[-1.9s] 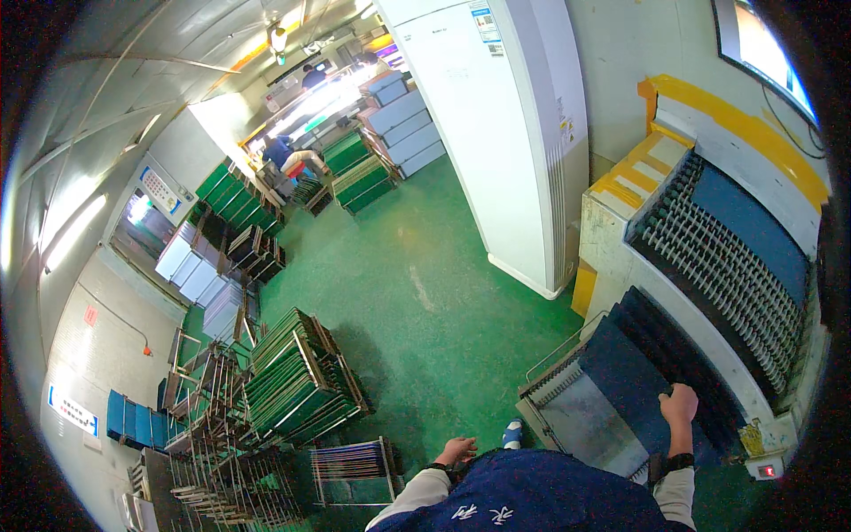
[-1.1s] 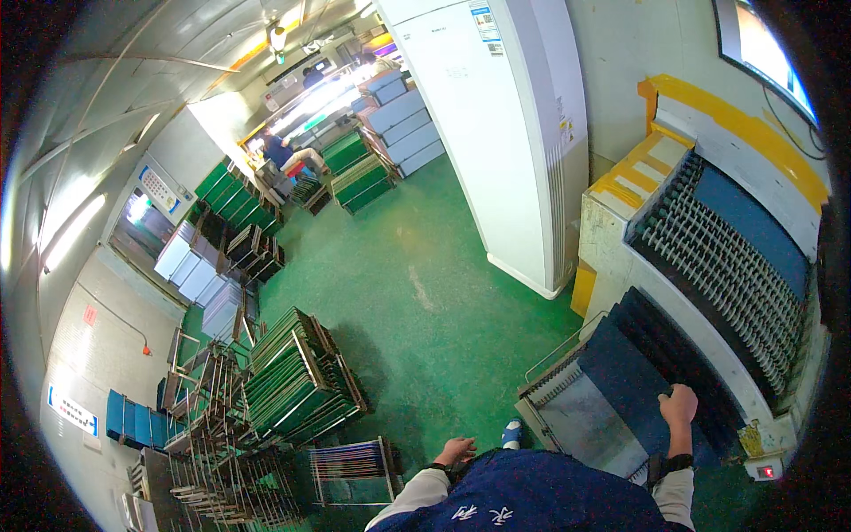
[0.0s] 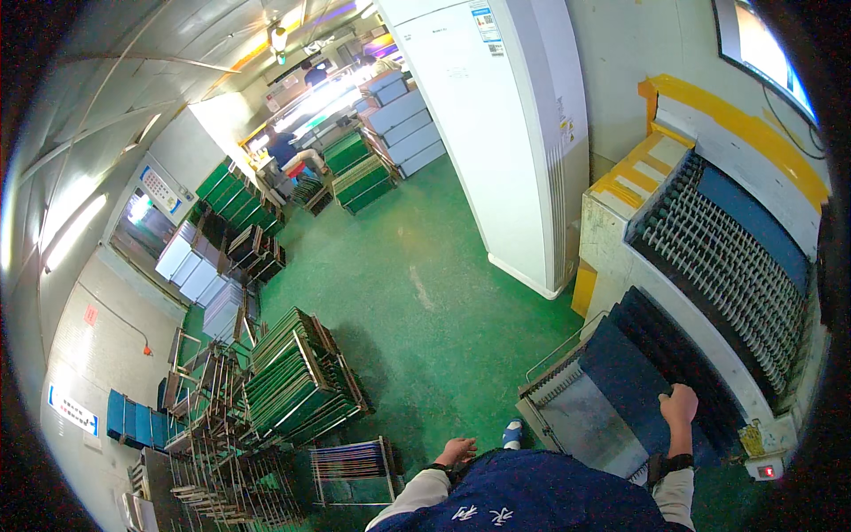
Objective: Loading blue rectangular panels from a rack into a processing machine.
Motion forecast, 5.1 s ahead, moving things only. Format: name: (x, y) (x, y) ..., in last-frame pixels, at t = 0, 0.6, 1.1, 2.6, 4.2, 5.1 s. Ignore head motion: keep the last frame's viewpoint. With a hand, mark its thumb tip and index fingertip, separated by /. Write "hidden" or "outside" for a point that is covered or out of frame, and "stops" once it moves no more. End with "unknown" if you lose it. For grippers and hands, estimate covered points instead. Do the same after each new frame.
blue rectangular panel: (634, 390) (634, 390) (634, 390) (669, 384) (750, 262) (748, 249)
right hand: (664, 398)/(676, 389) (663, 398)/(675, 389) (663, 397)/(675, 389) (681, 397)/(689, 393) (741, 310)/(741, 310) (722, 333)/(729, 322)

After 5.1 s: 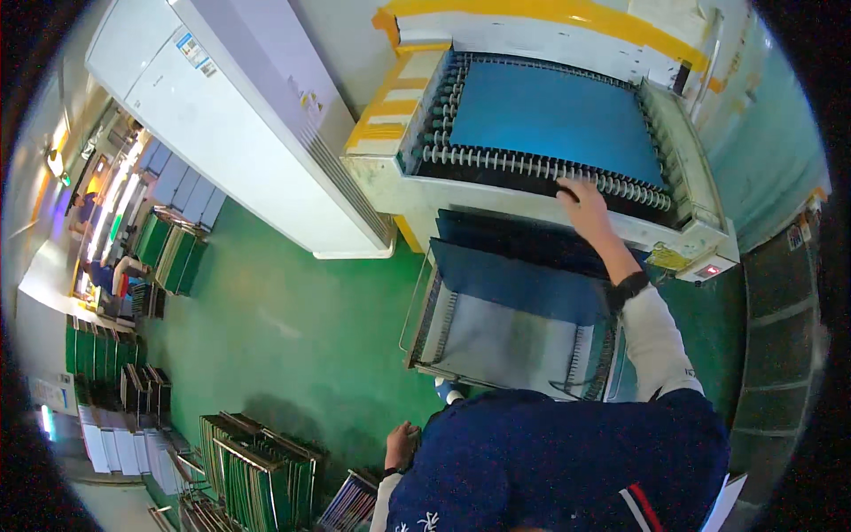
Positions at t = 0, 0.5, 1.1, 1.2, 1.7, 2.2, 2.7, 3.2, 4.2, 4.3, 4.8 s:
blue rectangular panel: (521, 283) (521, 283) (517, 289) (516, 287) (509, 285) (507, 288) (505, 286) (503, 286) (502, 286) (502, 287) hidden
right hand: (564, 197)/(566, 183) (540, 285)/(537, 268) (537, 287)/(536, 275) (535, 285)/(538, 277) (543, 274)/(550, 262) stops

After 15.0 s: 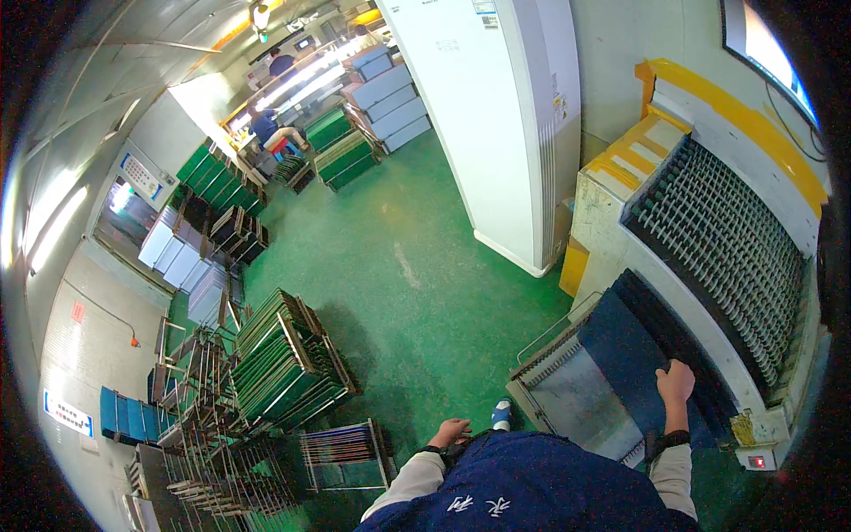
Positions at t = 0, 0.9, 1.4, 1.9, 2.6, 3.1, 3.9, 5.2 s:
blue rectangular panel: (632, 363) (632, 363) (632, 363) (632, 363) (632, 364) (633, 363) (632, 362) (747, 277)

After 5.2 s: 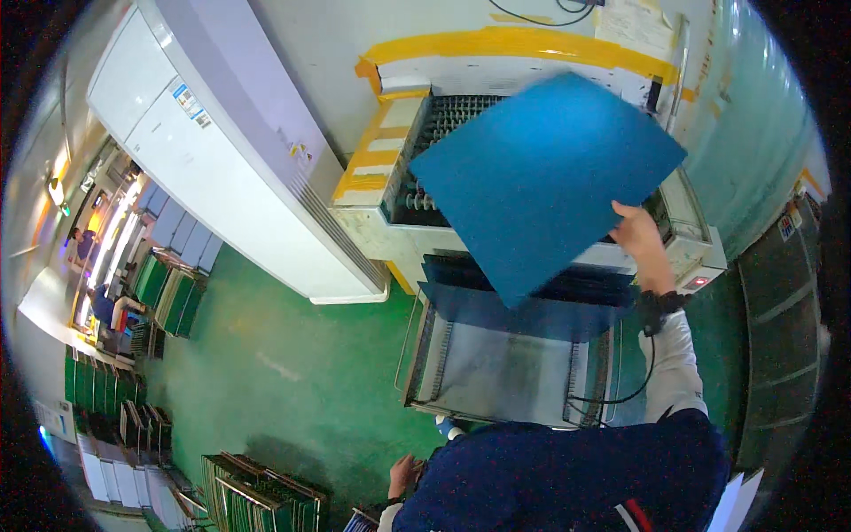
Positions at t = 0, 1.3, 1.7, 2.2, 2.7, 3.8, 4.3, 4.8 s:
blue rectangular panel: (545, 177) (533, 131) (536, 123) stops
blue rectangular panel: (519, 314) (519, 314) (519, 314) (513, 308) (529, 197) (542, 215) (540, 202) (539, 199)
left hand: (416, 459)/(414, 457) (419, 489)/(416, 487) (416, 483)/(415, 481) (412, 467)/(415, 467) (410, 462)/(413, 463) (412, 463)/(410, 462) (408, 465)/(410, 467) (415, 469)/(412, 469)
right hand: (619, 202)/(613, 195) (531, 175)/(535, 158) (514, 235)/(511, 223) (541, 312)/(550, 310) (625, 232)/(623, 227) (554, 275)/(548, 281) (544, 264)/(536, 267) (543, 258)/(533, 262)

